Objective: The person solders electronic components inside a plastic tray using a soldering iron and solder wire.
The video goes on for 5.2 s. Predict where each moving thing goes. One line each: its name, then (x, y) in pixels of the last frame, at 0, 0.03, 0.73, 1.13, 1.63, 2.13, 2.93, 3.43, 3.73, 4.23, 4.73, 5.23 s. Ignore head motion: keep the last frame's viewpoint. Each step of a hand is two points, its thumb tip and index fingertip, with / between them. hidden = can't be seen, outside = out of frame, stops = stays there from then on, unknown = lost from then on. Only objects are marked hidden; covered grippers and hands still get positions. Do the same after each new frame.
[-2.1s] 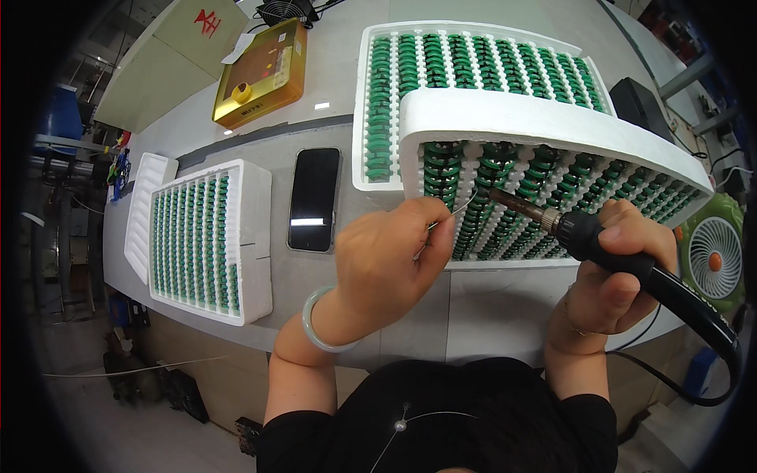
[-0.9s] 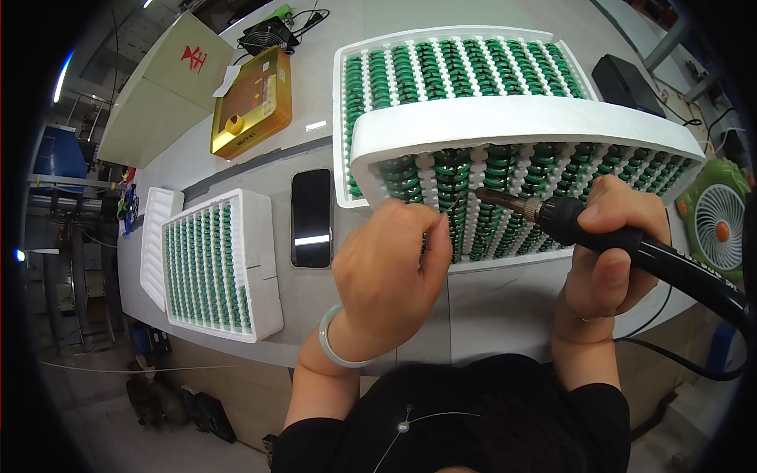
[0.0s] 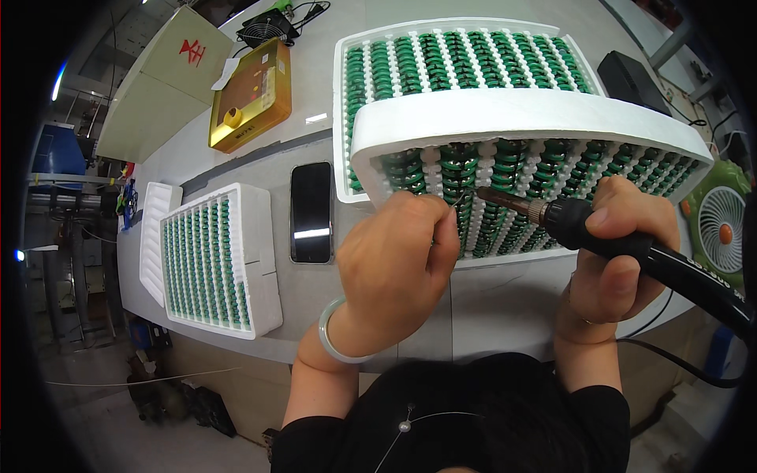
black soldering iron: (572, 222) (572, 222) (569, 222) (594, 236) (575, 232) (555, 232) (547, 230) (548, 230) (545, 228) (627, 242) (613, 239) (607, 238)
thin silver solder wire: (452, 208) (452, 208) (454, 205) (436, 235) (444, 224) (442, 221) (439, 217) (443, 213) (442, 211) (459, 217) (457, 208) (460, 211)
left hand: (444, 219)/(443, 215) (445, 219)/(443, 214) (445, 217)/(443, 211) (429, 245)/(423, 239) (442, 236)/(435, 232) unknown
right hand: (601, 295)/(584, 221) (601, 297)/(583, 222) (603, 308)/(582, 224) (629, 320)/(610, 235) (606, 304)/(591, 231) (569, 302)/(572, 229) (586, 293)/(569, 223) (585, 297)/(571, 225) (587, 288)/(569, 221) (675, 299)/(650, 239) (667, 301)/(639, 235) (662, 299)/(635, 234)

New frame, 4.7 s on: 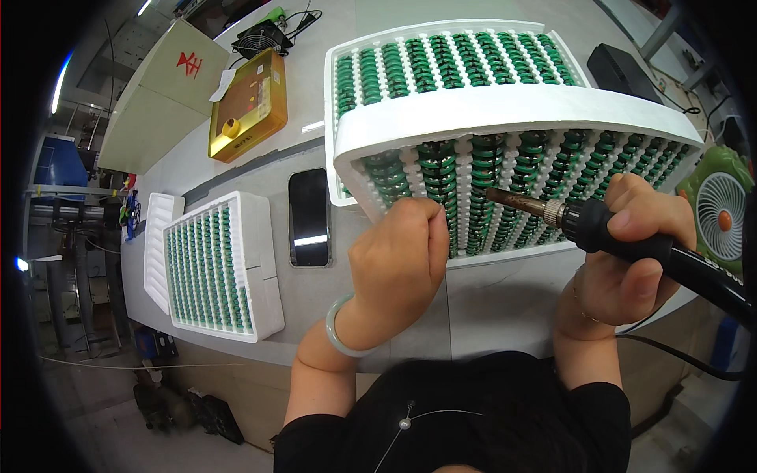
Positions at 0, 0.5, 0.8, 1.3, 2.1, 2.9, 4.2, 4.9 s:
black soldering iron: (590, 225) (584, 224) (600, 216) (611, 224) (551, 213) (536, 207) (585, 187) (685, 175)
thin silver solder wire: (444, 206) (446, 208) (446, 204) (429, 208) (444, 207) (442, 208) (420, 283) (412, 284)
left hand: (438, 213)/(431, 212) (442, 224)/(439, 224) (446, 214)/(443, 217) (423, 217)/(421, 219) (439, 219)/(432, 215) (440, 220)/(433, 215) (402, 271)/(397, 252) (400, 286)/(384, 293)
right hand: (649, 282)/(620, 220) (644, 281)/(616, 219) (659, 270)/(620, 207) (670, 288)/(628, 218) (579, 272)/(566, 205) (582, 238)/(560, 194) (559, 296)/(614, 220) (693, 320)/(690, 178)

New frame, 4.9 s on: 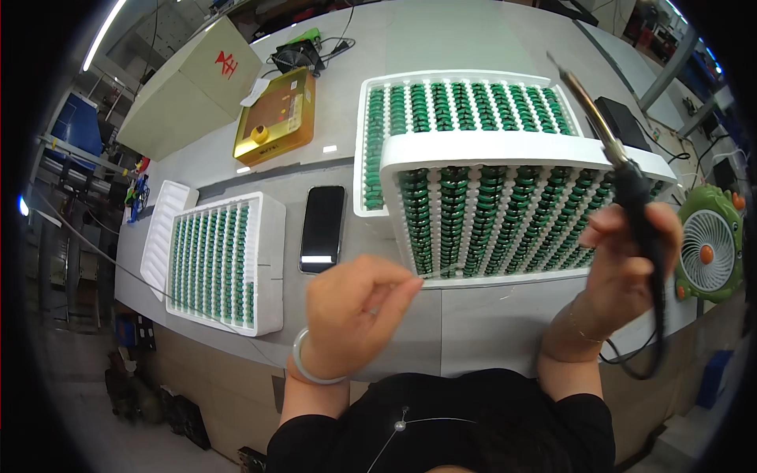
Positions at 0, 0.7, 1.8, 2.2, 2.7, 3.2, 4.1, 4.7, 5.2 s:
black soldering iron: (632, 189) (515, 239) (499, 235) (497, 234) (510, 238) (523, 234) (511, 229) (511, 229) (548, 241)
thin silver solder wire: (422, 278) (440, 247) (438, 245) (441, 243) (436, 245) (448, 249) (451, 244) (452, 241) (427, 247)
left hand: (411, 280)/(399, 283) (430, 254)/(418, 262) (430, 253)/(419, 261) (432, 251)/(421, 257) (428, 255)/(416, 259) (440, 255)/(438, 254) (445, 251)/(439, 250) (445, 250)/(439, 250) (421, 255)/(416, 252)
right hand: (645, 287)/(641, 194) (555, 289)/(535, 239) (530, 276)/(519, 236) (527, 277)/(516, 234) (552, 283)/(529, 235) (571, 285)/(544, 232) (547, 264)/(531, 227) (550, 269)/(530, 229) (599, 285)/(566, 236)

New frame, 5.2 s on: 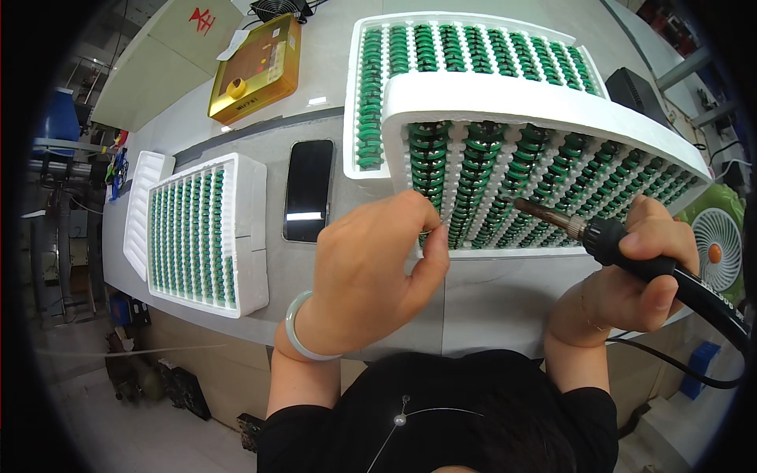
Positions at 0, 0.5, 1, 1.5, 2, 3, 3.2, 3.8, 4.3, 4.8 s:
black soldering iron: (607, 240) (568, 247) (545, 241) (536, 235) (534, 235) (536, 233) (537, 233) (585, 249) (583, 244) (561, 231)
thin silver solder wire: (445, 223) (445, 227) (453, 222) (454, 217) (451, 217) (453, 212) (457, 217) (447, 228) (466, 230) (468, 224)
left hand: (436, 233)/(431, 231) (434, 234)/(432, 231) (440, 229)/(439, 226) (439, 231)/(436, 230) (438, 227)/(439, 223) (441, 222)/(442, 217) (442, 224)/(443, 217) (437, 235)/(439, 226) (443, 241)/(456, 228) (445, 237)/(458, 224)
right hand: (665, 316)/(621, 234) (619, 317)/(588, 248) (588, 325)/(565, 244) (572, 320)/(555, 240) (576, 325)/(557, 240) (579, 322)/(560, 238) (581, 322)/(560, 237) (640, 339)/(609, 253) (631, 329)/(604, 247) (609, 304)/(578, 235)

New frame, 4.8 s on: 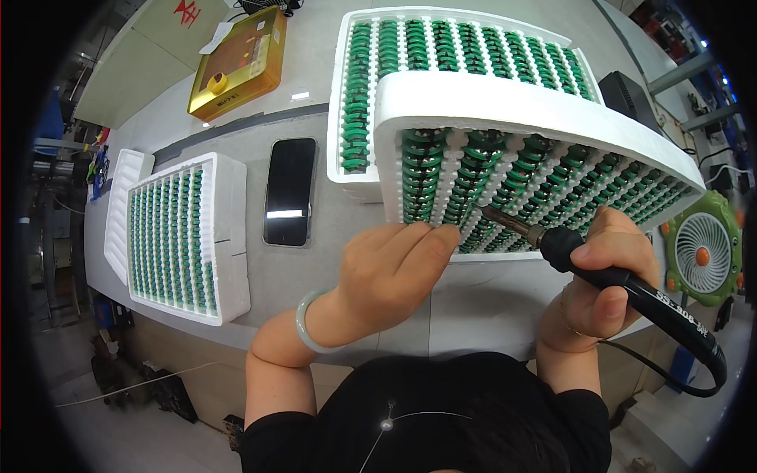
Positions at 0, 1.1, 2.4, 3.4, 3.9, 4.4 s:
black soldering iron: (563, 248) (557, 248) (535, 260) (568, 283) (542, 266) (529, 258)
thin silver solder wire: (459, 232) (463, 226) (477, 331) (430, 251) stops
left hand: (434, 245)/(448, 233) (443, 241)/(450, 232) (463, 322)/(457, 320) (415, 258)/(396, 279) (414, 253)/(403, 265) (414, 252)/(400, 266)
right hand: (612, 328)/(579, 251) (603, 331)/(577, 249) (481, 334)/(560, 316) (603, 361)/(585, 281) (574, 330)/(560, 266) (555, 313)/(548, 257)

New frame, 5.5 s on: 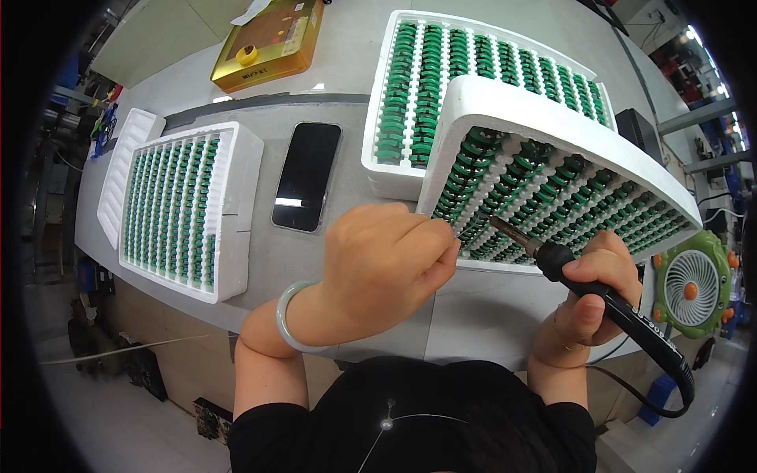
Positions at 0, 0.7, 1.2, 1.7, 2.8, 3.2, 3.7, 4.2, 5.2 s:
black soldering iron: (555, 261) (581, 266) (577, 261) (572, 257) (571, 257) (575, 272) (552, 263) stops
right hand: (577, 316)/(569, 264) (612, 324)/(595, 270) (608, 315)/(589, 265) (604, 308)/(584, 259) (610, 310)/(589, 259) (614, 331)/(593, 272) (571, 308)/(562, 266) (572, 302)/(561, 262) (583, 305)/(566, 262)

